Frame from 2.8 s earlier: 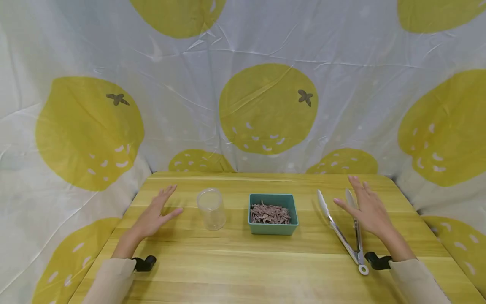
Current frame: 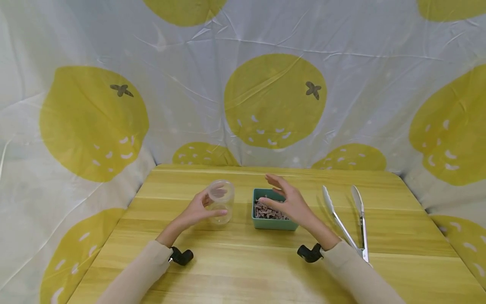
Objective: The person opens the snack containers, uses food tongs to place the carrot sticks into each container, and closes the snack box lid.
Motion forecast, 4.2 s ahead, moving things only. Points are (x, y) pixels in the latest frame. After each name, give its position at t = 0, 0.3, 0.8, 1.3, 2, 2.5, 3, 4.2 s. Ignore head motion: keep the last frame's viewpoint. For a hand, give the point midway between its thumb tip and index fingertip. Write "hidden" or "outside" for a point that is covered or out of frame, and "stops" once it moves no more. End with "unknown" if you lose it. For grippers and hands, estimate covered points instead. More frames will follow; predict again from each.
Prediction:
clear plastic jar: (220, 206) (226, 205) (233, 205) (238, 203) (242, 205) (245, 206) (246, 208) (250, 208)
clear round lid: (220, 191) (228, 193) (240, 195) (249, 196) (258, 200) (263, 201) stops
left hand: (220, 199) (226, 199) (235, 201) (241, 204) (245, 207) (249, 208) stops
right hand: (259, 187) (256, 188) (250, 192) (245, 195) (246, 199) (253, 200) (254, 203) (259, 201)

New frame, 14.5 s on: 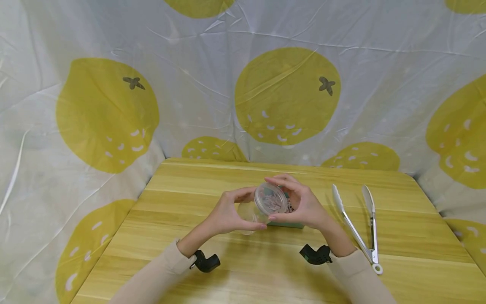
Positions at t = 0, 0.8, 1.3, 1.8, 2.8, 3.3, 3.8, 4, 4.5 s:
clear plastic jar: (257, 209) (256, 207) (256, 208) (256, 208) (254, 207) (250, 208) (245, 209) (243, 210) (239, 212)
clear round lid: (271, 199) (270, 197) (271, 199) (271, 199) (276, 196) (281, 197) (285, 206) (285, 212) (281, 226)
left hand: (260, 209) (258, 208) (259, 208) (259, 209) (256, 208) (252, 207) (247, 207) (243, 207) (241, 210)
right hand: (263, 200) (263, 198) (263, 199) (261, 199) (266, 196) (271, 198) (275, 208) (275, 212) (271, 227)

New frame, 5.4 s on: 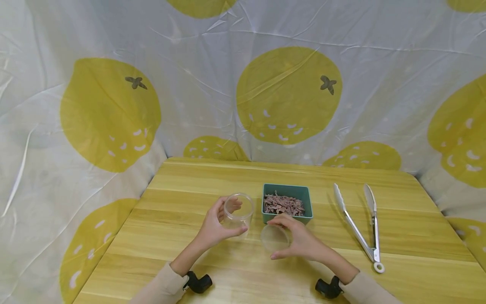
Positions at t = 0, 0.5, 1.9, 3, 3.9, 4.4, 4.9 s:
right hand: (264, 240) (263, 245) (262, 251) (263, 250) (266, 249) (283, 235) (314, 207)

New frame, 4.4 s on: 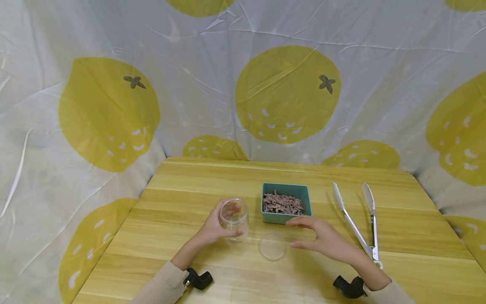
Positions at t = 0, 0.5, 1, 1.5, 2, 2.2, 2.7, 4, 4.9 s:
metal food tongs: (362, 226) (362, 226) (362, 226) (362, 226) (362, 226) (362, 226) (362, 226) (361, 225) (359, 206)
right hand: (282, 234) (314, 206) (341, 195) (363, 198) (364, 206) (363, 210) (359, 215) (351, 221) (349, 203)

